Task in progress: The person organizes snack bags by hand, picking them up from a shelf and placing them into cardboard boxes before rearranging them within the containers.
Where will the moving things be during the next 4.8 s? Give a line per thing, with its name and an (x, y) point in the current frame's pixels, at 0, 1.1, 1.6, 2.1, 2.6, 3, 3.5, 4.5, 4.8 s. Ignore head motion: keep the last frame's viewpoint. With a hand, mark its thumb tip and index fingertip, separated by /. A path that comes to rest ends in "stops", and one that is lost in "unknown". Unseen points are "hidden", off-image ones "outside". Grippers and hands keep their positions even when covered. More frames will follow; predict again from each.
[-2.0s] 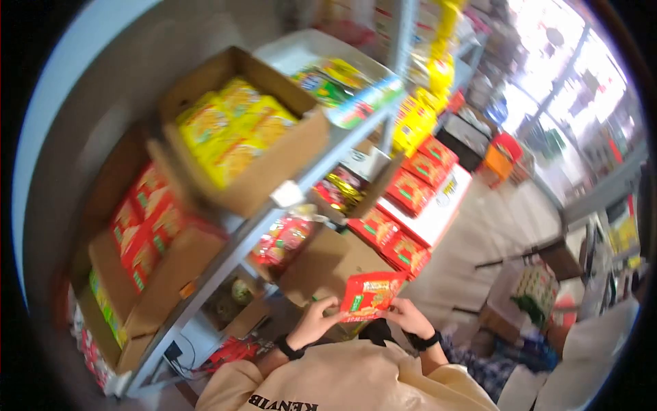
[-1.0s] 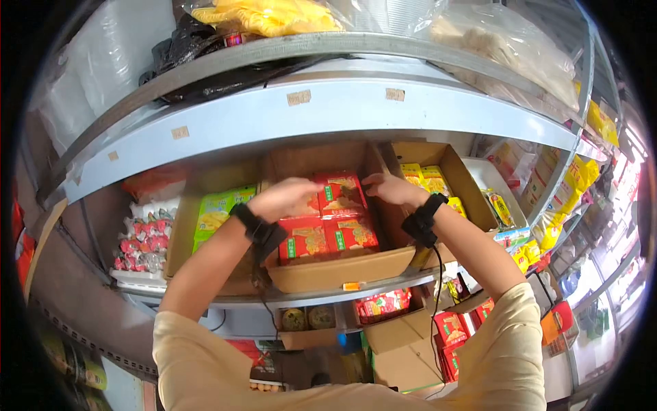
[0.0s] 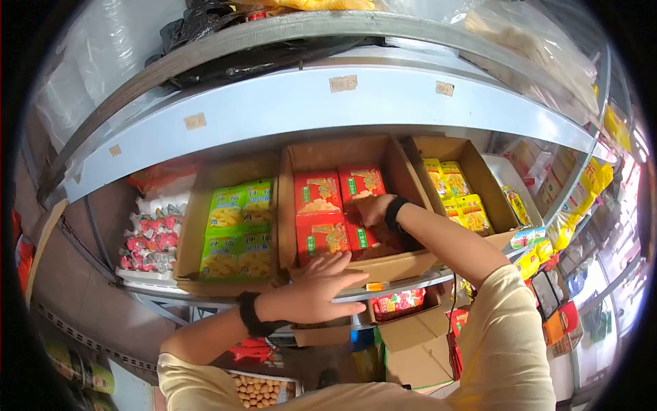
red snack bag: (471, 358) (471, 358) (471, 358) (472, 357) (454, 375) (460, 348) (394, 308) (322, 236) (322, 234)
left hand: (358, 311)/(364, 272) (441, 376)/(447, 364) (449, 370)/(446, 372) (463, 365)/(455, 365) (445, 379)/(445, 371) (443, 362)/(447, 340) (370, 357)/(366, 327) (329, 275)/(317, 260) (332, 275)/(313, 267)
right hand: (365, 226)/(344, 216) (508, 368)/(505, 361) (481, 380)/(480, 378) (482, 368)/(488, 367) (455, 393)/(456, 385) (456, 376)/(460, 365) (418, 355)/(428, 339) (339, 263)/(353, 264) (331, 260)/(344, 259)

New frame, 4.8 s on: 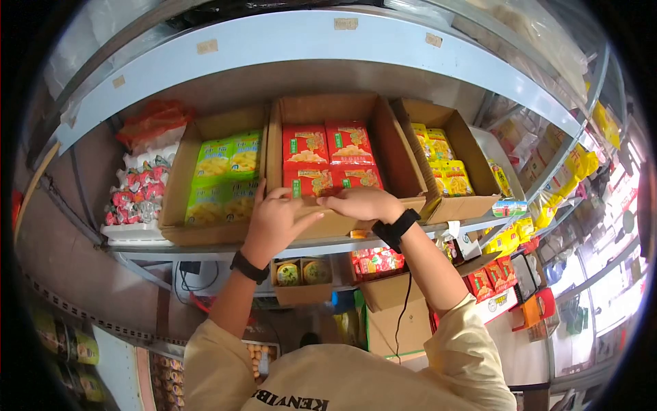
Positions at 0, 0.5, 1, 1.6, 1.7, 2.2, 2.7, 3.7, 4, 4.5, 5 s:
red snack bag: (447, 328) (447, 328) (447, 328) (447, 328) (447, 328) (434, 337) (424, 335) (368, 167) (358, 178) stops
left hand: (318, 216)/(299, 209) (323, 238)/(328, 220) (419, 323)/(427, 315) (429, 333)/(428, 336) (432, 334)/(429, 337) (428, 342)/(426, 345) (409, 336)/(409, 336) (351, 186)/(350, 183) (354, 196)/(339, 207) (351, 197)/(323, 208) (355, 197)/(319, 215)
right hand: (319, 199)/(330, 204) (376, 257)/(389, 228) (472, 344)/(473, 341) (462, 346)/(465, 344) (461, 343)/(467, 341) (444, 349)/(445, 351) (427, 355)/(426, 346) (403, 177)/(401, 174) (385, 193)/(390, 200) (368, 196)/(368, 201) (368, 196)/(369, 201)

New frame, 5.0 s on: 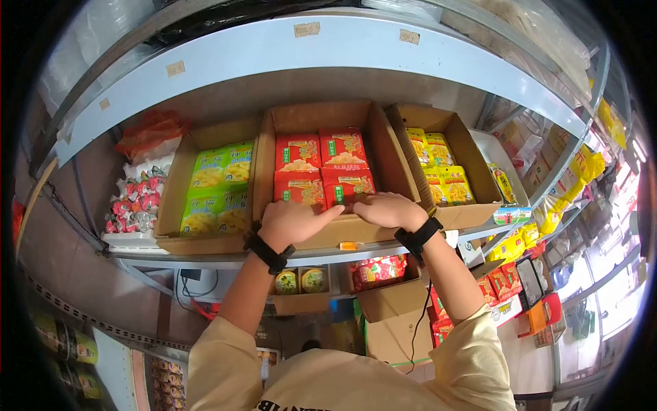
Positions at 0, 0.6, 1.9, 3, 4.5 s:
red snack bag: (440, 340) (440, 340) (440, 340) (413, 360) (296, 155)
left hand: (340, 210)/(306, 227) (340, 210)/(307, 227) (434, 356)/(435, 358) (404, 359)/(402, 358) (275, 213)/(279, 191)
right hand: (356, 207)/(359, 212) (354, 206)/(360, 213) (464, 356)/(461, 352) (421, 374)/(419, 370) (327, 184)/(322, 177)

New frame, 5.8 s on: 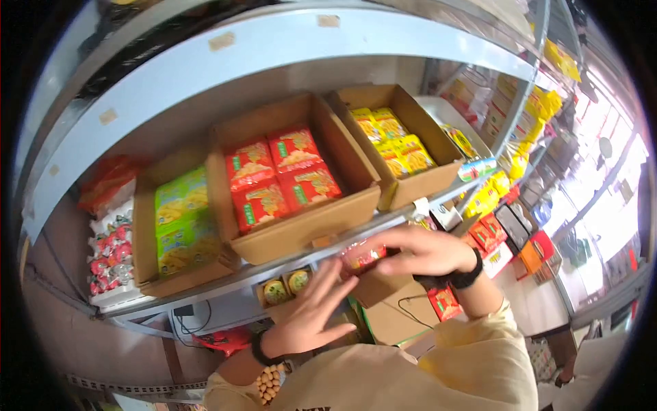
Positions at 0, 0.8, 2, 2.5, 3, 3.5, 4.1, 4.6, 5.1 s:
red snack bag: (445, 302) (445, 302) (451, 280) (317, 198) (260, 204) (257, 204) (259, 198) stops
left hand: (352, 325)/(354, 278) (434, 321)/(433, 324) (437, 298)/(433, 281) (305, 273)/(299, 245) (253, 232)/(241, 216) (280, 245)/(254, 226) (297, 280)/(276, 233) (425, 322)/(421, 291) (472, 324)/(472, 296)
right hand: (382, 271)/(354, 255) (467, 329)/(469, 320) (462, 302)/(464, 289) (365, 251)/(357, 227) (301, 200)/(297, 194) (272, 222)/(291, 226) (356, 251)/(352, 232) (493, 264)/(487, 264) (538, 289)/(536, 284)

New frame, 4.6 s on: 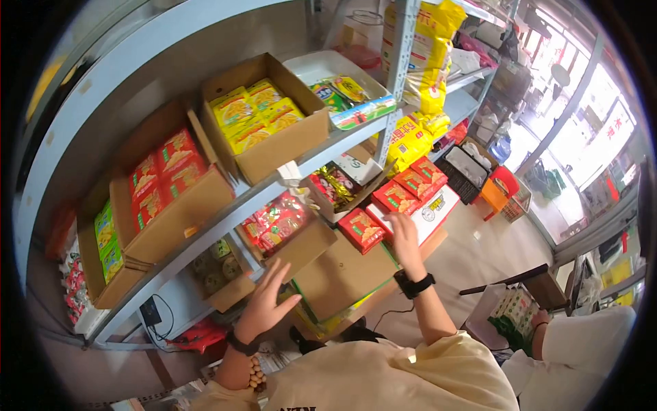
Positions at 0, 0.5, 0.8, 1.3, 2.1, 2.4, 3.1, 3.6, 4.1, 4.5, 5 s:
red snack bag: (429, 172) (429, 172) (429, 172) (429, 172) (429, 172) (429, 171) (426, 176) (428, 174) (446, 167) (429, 198) (397, 225)
left hand: (298, 298)/(287, 264) (368, 294)/(363, 261) (382, 294)/(377, 263) (446, 211)/(433, 199) (448, 182)/(440, 182) (441, 171)/(431, 175) (447, 178)/(433, 181) (446, 184)/(429, 189) (464, 180)/(458, 180) (453, 231)/(443, 228) (426, 266)/(412, 265)
right hand: (393, 219)/(389, 220) (476, 238)/(476, 232) unknown

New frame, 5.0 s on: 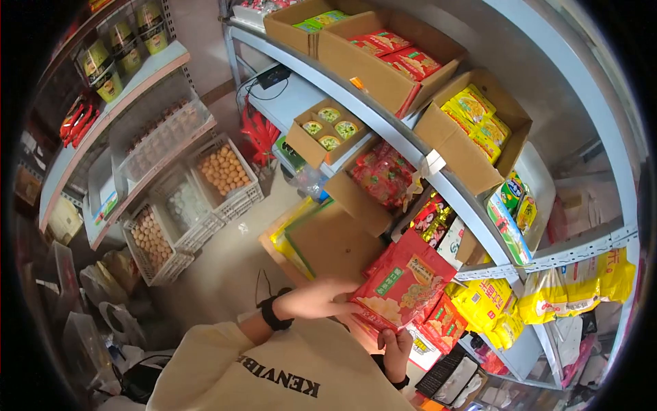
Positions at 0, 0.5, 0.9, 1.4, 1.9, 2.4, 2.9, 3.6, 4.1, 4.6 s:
red snack bag: (402, 283) (382, 223) (316, 127) (310, 120) (346, 38) (390, 25) (416, 58) (422, 59) stops
left hand: (359, 313)/(360, 298) (337, 236)/(348, 218) (266, 133)/(283, 121) (268, 129)/(284, 116) (299, 45)/(313, 39) (327, 39)/(349, 36) (331, 50)/(353, 31) stops
right hand: (387, 329)/(381, 333) (368, 268)/(362, 266) (294, 170)/(297, 167) (298, 165)/(310, 154) (328, 68)/(338, 61) (388, 38)/(398, 40) (405, 77)/(398, 67) (408, 55)/(418, 62) (400, 55)/(418, 50) (403, 52)/(412, 49)

